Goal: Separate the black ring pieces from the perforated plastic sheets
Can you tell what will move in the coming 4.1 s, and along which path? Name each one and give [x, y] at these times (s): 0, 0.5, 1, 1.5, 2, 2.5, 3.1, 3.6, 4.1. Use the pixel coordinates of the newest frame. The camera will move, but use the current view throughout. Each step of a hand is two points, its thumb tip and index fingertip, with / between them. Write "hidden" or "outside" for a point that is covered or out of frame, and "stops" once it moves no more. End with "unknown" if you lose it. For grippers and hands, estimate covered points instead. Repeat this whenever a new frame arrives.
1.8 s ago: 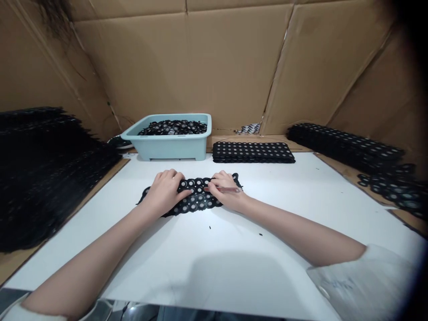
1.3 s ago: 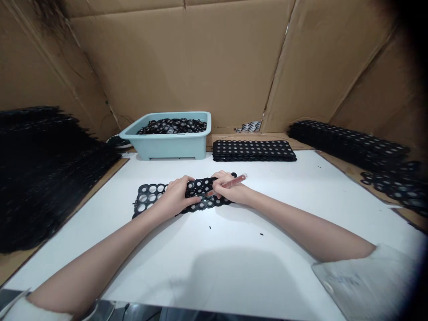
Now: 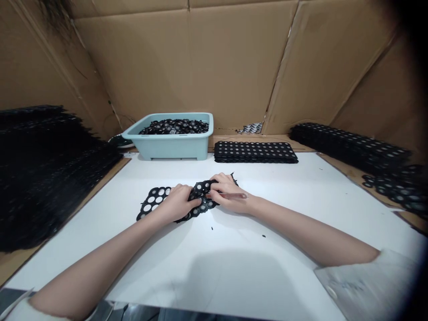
pink pen-shaped tool: [228, 196] [229, 189] [227, 194] [229, 185] [228, 189] [230, 185] [227, 195] [228, 200] [233, 192]
left hand: [201, 198]/[191, 202] [202, 198]/[192, 203] [202, 199]/[193, 202] [200, 199]/[193, 203] [200, 200]/[194, 203] [201, 202]/[199, 201] [199, 201]/[193, 204] [204, 191]/[199, 196] [194, 189]/[190, 182]
right hand: [211, 193]/[213, 201] [214, 190]/[218, 199] [212, 192]/[217, 201] [217, 189]/[223, 200] [214, 190]/[221, 199] [217, 187]/[221, 201] [212, 192]/[217, 201] [208, 187]/[213, 195] [216, 181]/[215, 190]

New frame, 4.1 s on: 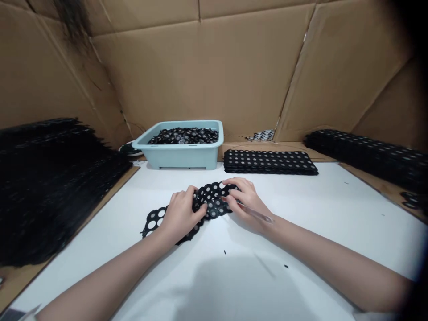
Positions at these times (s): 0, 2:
black perforated plastic sheet: [199, 207] [192, 220]
left hand: [205, 204]/[201, 195] outside
right hand: [230, 197]/[228, 207] [274, 202]/[276, 209]

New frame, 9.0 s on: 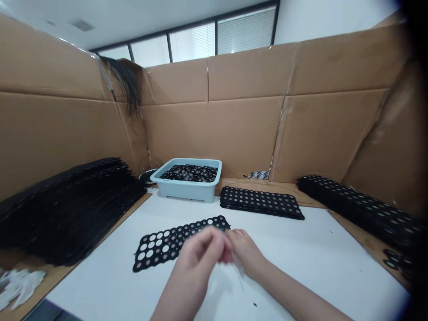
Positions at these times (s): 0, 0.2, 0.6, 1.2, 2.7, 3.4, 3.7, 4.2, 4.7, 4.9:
black perforated plastic sheet: [181, 239] [196, 235] [197, 226] [191, 228] [196, 217] [192, 220] [190, 219] [188, 223] [188, 232] [186, 231]
pink pen-shaped tool: [237, 259] [237, 258] [236, 257] [239, 260] [240, 262] [225, 240] [222, 236] [222, 232] [220, 238] [216, 246]
left hand: [222, 220]/[229, 238] [209, 149]/[217, 156] [199, 222]/[197, 219] [196, 229]/[197, 224] [197, 221]/[197, 222] [193, 223]/[199, 223] [195, 222]/[199, 225] [196, 221]/[199, 225] [198, 225]/[198, 228] [198, 225]/[198, 230]
right hand: [229, 243]/[225, 241] [229, 244]/[225, 241] [229, 243]/[227, 243] [228, 243]/[228, 243] [228, 245]/[228, 247] [211, 232]/[209, 232] [210, 229]/[207, 228] [210, 226]/[211, 235] [208, 230]/[208, 235] [206, 232]/[206, 236]

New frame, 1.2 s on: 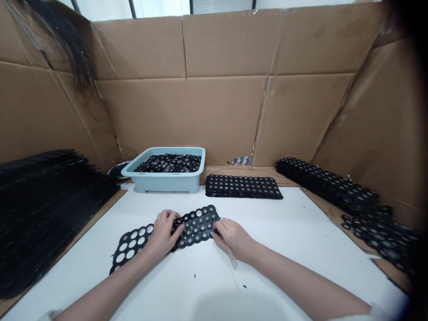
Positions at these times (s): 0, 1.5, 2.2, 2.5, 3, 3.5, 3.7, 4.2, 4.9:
black perforated plastic sheet: [173, 235] [179, 220] [173, 224] [170, 223] [169, 228] [169, 239] [167, 238] [168, 237] [172, 237]
pink pen-shaped tool: [228, 250] [229, 252] [213, 234] [209, 230] [209, 225] [208, 231] [203, 240] [205, 234] [211, 224]
left hand: [181, 226]/[182, 220] [181, 217]/[181, 217] [178, 219]/[184, 219] [180, 218]/[184, 220] [180, 217]/[184, 221] [183, 220]/[183, 223] [183, 221]/[183, 225] [188, 220]/[184, 227] [183, 220]/[186, 223]
right hand: [216, 234]/[215, 234] [216, 236]/[216, 239] [198, 228]/[195, 228] [196, 224]/[193, 223] [196, 220]/[198, 229] [194, 224]/[194, 230] [192, 227]/[193, 232] [192, 225]/[195, 231] [198, 225]/[203, 233]

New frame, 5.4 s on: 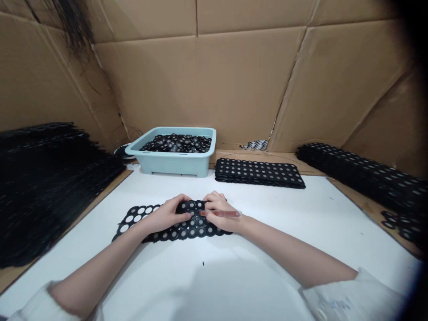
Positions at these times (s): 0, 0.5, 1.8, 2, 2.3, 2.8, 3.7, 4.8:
black perforated plastic sheet: [177, 222] [171, 223] [168, 229] [168, 229] [167, 229] [165, 231] [172, 233] [171, 224]
pink pen-shaped tool: [221, 213] [215, 232] [215, 227] [216, 226] [217, 227] [215, 227] [216, 221] [222, 222]
left hand: [191, 213]/[193, 205] [190, 214]/[187, 216] [188, 214]/[187, 212] [187, 214]/[187, 212] [186, 215]/[187, 212] [185, 219]/[187, 213] [187, 203]/[188, 210] [184, 209]/[189, 208]
right hand: [206, 212]/[210, 220] [199, 215]/[200, 217] [199, 219]/[201, 218] [199, 219]/[201, 218] [199, 219]/[201, 218] [198, 219]/[201, 220] [199, 217]/[206, 219] [206, 218]/[207, 219]

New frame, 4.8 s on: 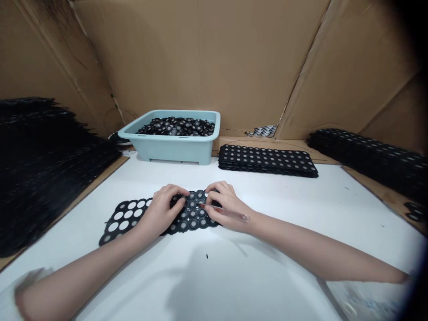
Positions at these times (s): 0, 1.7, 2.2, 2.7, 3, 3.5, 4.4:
black perforated plastic sheet: [169, 215] hidden [124, 244] [173, 228] [172, 241] [163, 244] [189, 238]
pink pen-shaped tool: [227, 212] hidden hidden [228, 227] [226, 225] [231, 226] [272, 235]
left hand: [184, 198]/[190, 197] [255, 218]/[255, 218] unknown

